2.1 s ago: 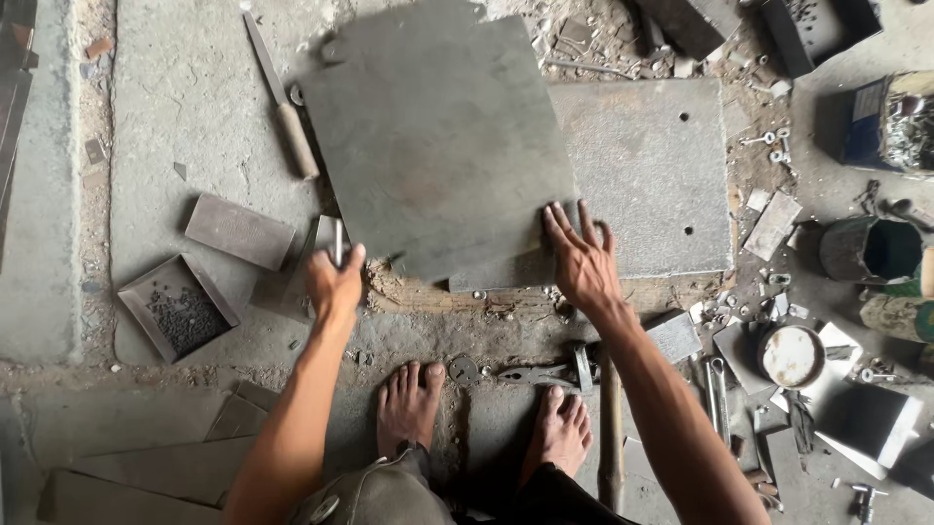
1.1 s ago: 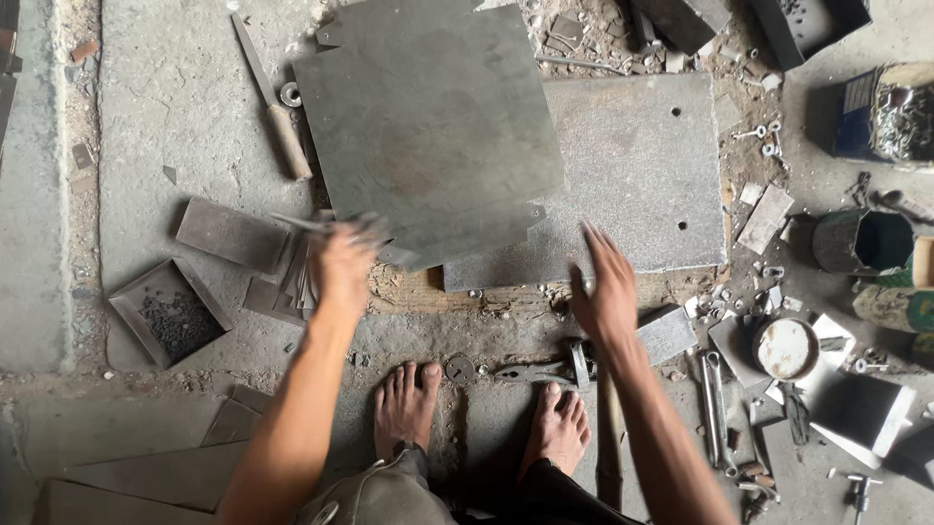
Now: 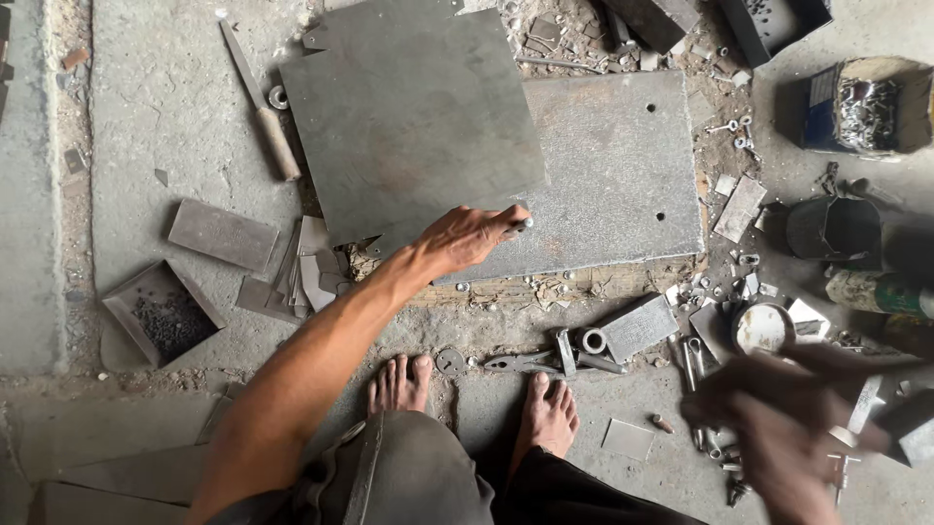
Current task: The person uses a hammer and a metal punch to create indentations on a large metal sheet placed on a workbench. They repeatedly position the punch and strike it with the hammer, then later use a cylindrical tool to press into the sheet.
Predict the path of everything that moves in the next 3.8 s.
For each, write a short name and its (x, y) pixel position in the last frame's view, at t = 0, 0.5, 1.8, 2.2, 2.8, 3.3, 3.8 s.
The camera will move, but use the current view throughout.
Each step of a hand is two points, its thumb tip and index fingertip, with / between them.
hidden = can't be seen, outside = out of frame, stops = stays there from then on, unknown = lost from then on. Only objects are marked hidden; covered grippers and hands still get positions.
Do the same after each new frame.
large notched metal sheet: (413, 124) (413, 124) (413, 124) (413, 124) (421, 130) (447, 119) (452, 122)
cylindrical steel punch: (520, 225) (522, 226) (510, 233) (483, 224) (335, 214) (412, 219) (402, 227)
wooden-handled ball-peen hammer: (817, 391) (636, 287) (596, 285) (604, 299) (577, 361) stops
left hand: (508, 223)/(521, 219) (509, 226)/(516, 223) (497, 223)/(523, 213) (482, 221)/(499, 226) (345, 225)/(336, 237) (431, 233)/(416, 252) (422, 240)/(413, 254)
right hand: (707, 378)/(704, 373) (647, 358)/(660, 330) (617, 345)/(632, 299) (603, 362)/(609, 331) (571, 401)/(566, 393) stops

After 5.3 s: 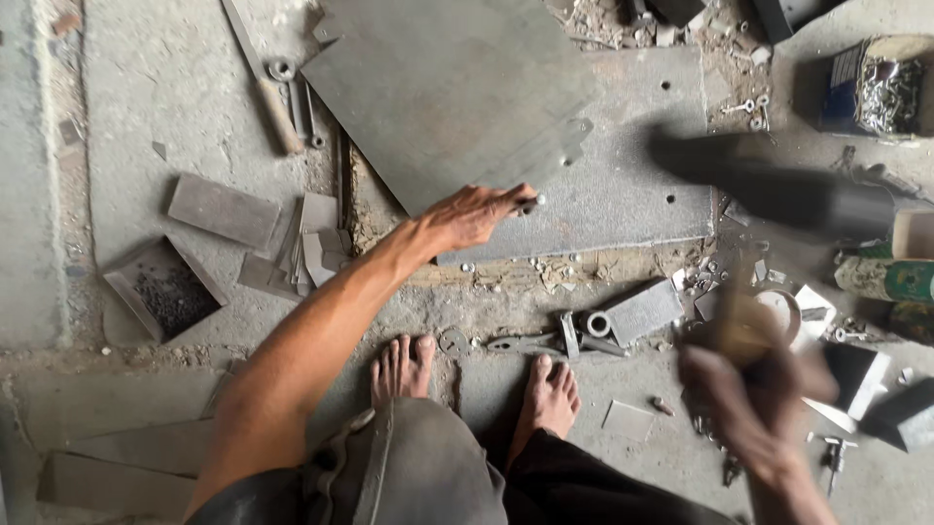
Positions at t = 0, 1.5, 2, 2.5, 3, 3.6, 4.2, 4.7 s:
large notched metal sheet: (450, 93) (450, 93) (454, 82) (488, 60) (417, 102) (418, 110) stops
wooden-handled ball-peen hammer: (752, 284) (572, 346) stops
thin pointed steel tool: hidden hidden (542, 335) (585, 352) (604, 283) (550, 216) (547, 246) (527, 260)
left hand: (496, 207)/(532, 197) (500, 201)/(510, 206) (394, 177)/(374, 163) (513, 63)/outside (471, 178)/(479, 118) (471, 214)/(479, 127) (483, 234)/(489, 161) (481, 225)/(486, 152)
right hand: (694, 349)/(705, 315) (563, 377)/(556, 361) (541, 311)/(531, 316) (583, 322)/(569, 327) (601, 290)/(600, 284) (568, 209)/(569, 207) (528, 298)/(551, 277) (548, 307)/(535, 309)

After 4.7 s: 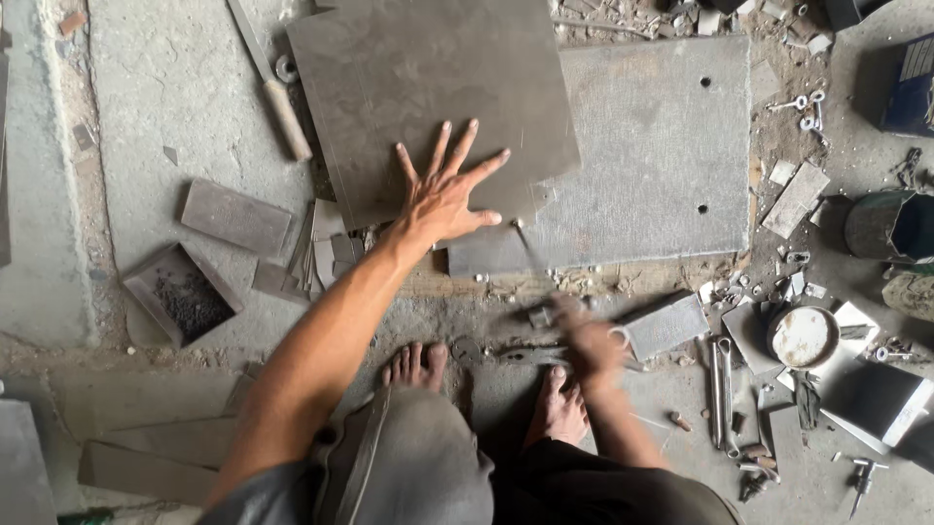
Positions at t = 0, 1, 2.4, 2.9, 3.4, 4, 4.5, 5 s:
wooden-handled ball-peen hammer: (572, 357) (572, 357) (572, 357) (572, 357) (586, 395) (556, 298) (563, 286) (610, 284)
thin pointed steel tool: (543, 270) (543, 282) hidden (525, 284) (674, 431) (675, 484) stops
right hand: (564, 320)/(550, 321) (604, 236)/(596, 235) (476, 238)/(481, 207) (521, 338)/(503, 319) (590, 400)/(605, 372) (563, 321)/(590, 280) (570, 321)/(590, 289) (596, 319)/(628, 282)

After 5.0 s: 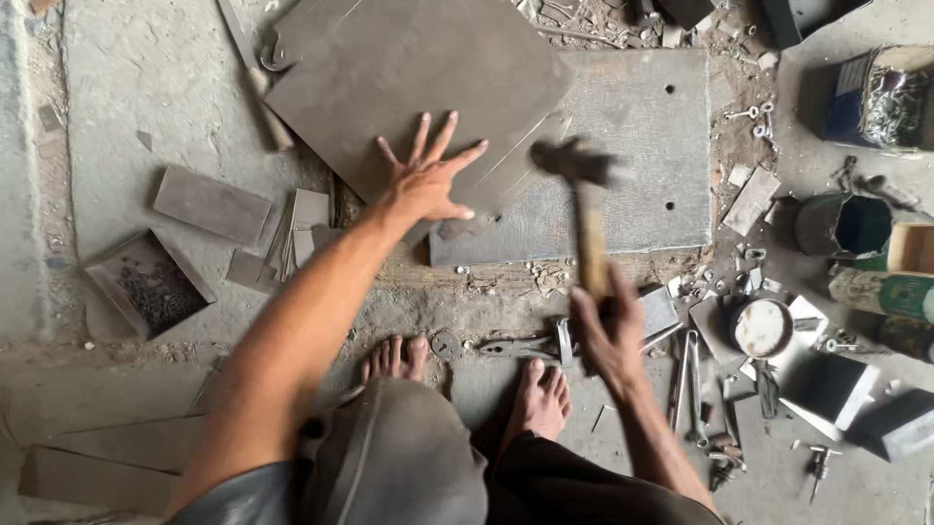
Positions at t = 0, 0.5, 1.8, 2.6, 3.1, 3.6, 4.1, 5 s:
large notched metal sheet: (419, 90) (420, 86) (407, 49) (428, 69) (437, 87) stops
wooden-handled ball-peen hammer: (590, 236) (625, 212) (596, 273) (560, 261) (556, 244) (541, 258) (534, 256) (571, 266)
left hand: (472, 225)/(483, 142) (452, 230)/(476, 149) (339, 82)/(316, 70) (470, 201)/(485, 157) (470, 214)/(488, 170) (470, 212)/(488, 170) (471, 212)/(486, 170) (384, 175)/(338, 155)
right hand: (576, 294)/(604, 260) (600, 257)/(616, 235) (582, 300)/(588, 298) (559, 305)/(578, 274) (556, 284)/(575, 254) (544, 292)/(559, 270) (539, 290)/(554, 265) (570, 300)/(584, 281)

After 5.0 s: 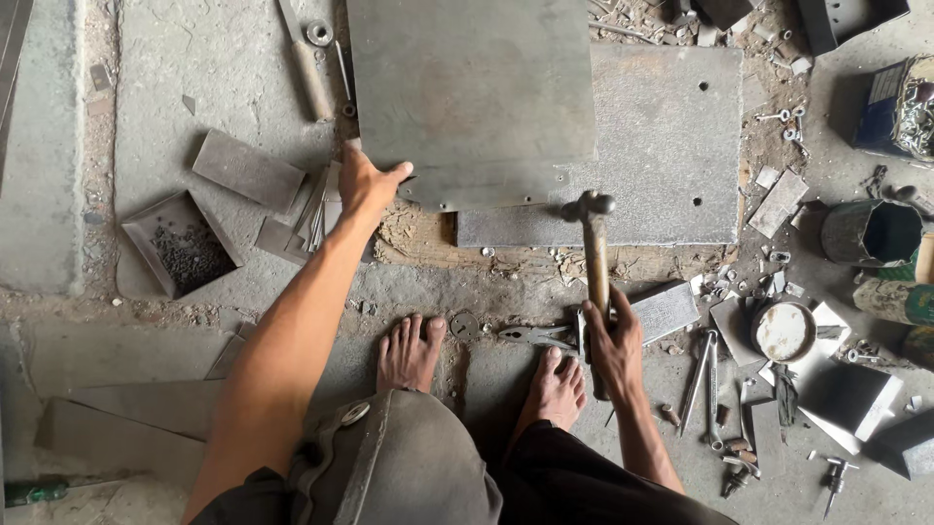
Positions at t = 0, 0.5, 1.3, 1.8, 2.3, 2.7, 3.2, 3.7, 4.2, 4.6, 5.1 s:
large notched metal sheet: (471, 80) (492, 84) (485, 87) (484, 93) (501, 91) (506, 96) (502, 80) outside (569, 102) (618, 116) (618, 116)
wooden-handled ball-peen hammer: (595, 270) (584, 263) (559, 249) (595, 239) (591, 246) (558, 254) (581, 282) (606, 324) (632, 365) (656, 422) (643, 426)
left hand: (410, 168)/(365, 145) (463, 185)/(414, 169) (443, 177)/(396, 148) (426, 178)/(379, 155) (468, 181)/(406, 156) (471, 184)/(425, 170) (439, 109)/(401, 110) (473, 51)/(483, 38) (475, 194)/(434, 140) (475, 176)/(444, 116) (474, 204)/(476, 166)
right hand: (590, 304)/(604, 286) (583, 312)/(604, 281) (562, 289)/(578, 268) (590, 277)/(603, 260) (586, 285)/(609, 262) (558, 292)/(572, 272) (573, 317)/(583, 308) (589, 353)/(594, 340) (605, 399)/(637, 385) (619, 447)/(653, 439) (650, 415)/(669, 404)

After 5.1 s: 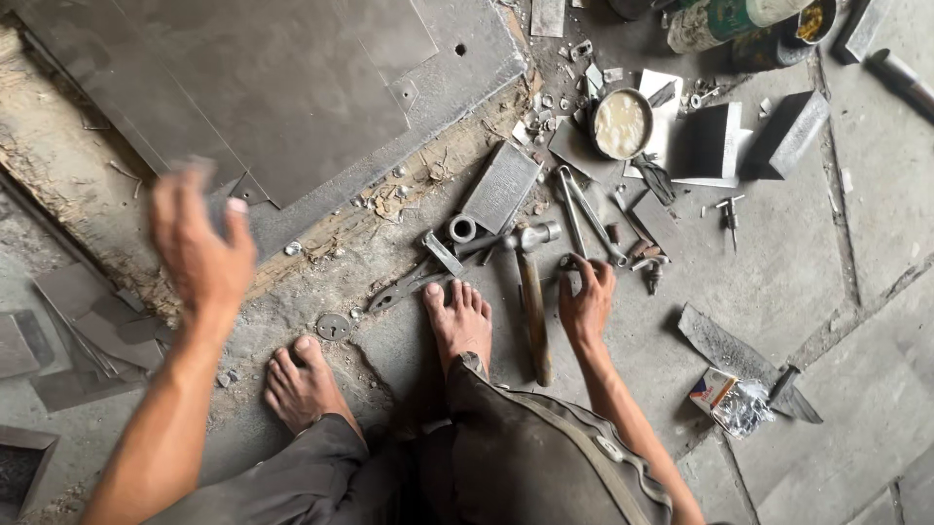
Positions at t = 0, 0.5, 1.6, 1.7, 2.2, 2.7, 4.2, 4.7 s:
cylindrical steel punch: hidden (382, 283) (363, 287) (362, 286) (366, 283) (346, 247) (326, 248) (326, 241)
left hand: (241, 205)/(205, 164) (401, 290)/(395, 285) (375, 290)/(361, 271) (373, 292)/(359, 274) (375, 290)/(355, 270) (356, 254)/(344, 230) (345, 249)/(320, 245) (350, 246)/(324, 238)
right hand: (564, 275)/(574, 255) (596, 179)/(605, 175) (609, 149)/(620, 140) (616, 143)/(628, 133) (617, 151)/(628, 143) (614, 149)/(622, 123) (366, 281)/(345, 236) (395, 270)/(379, 219)

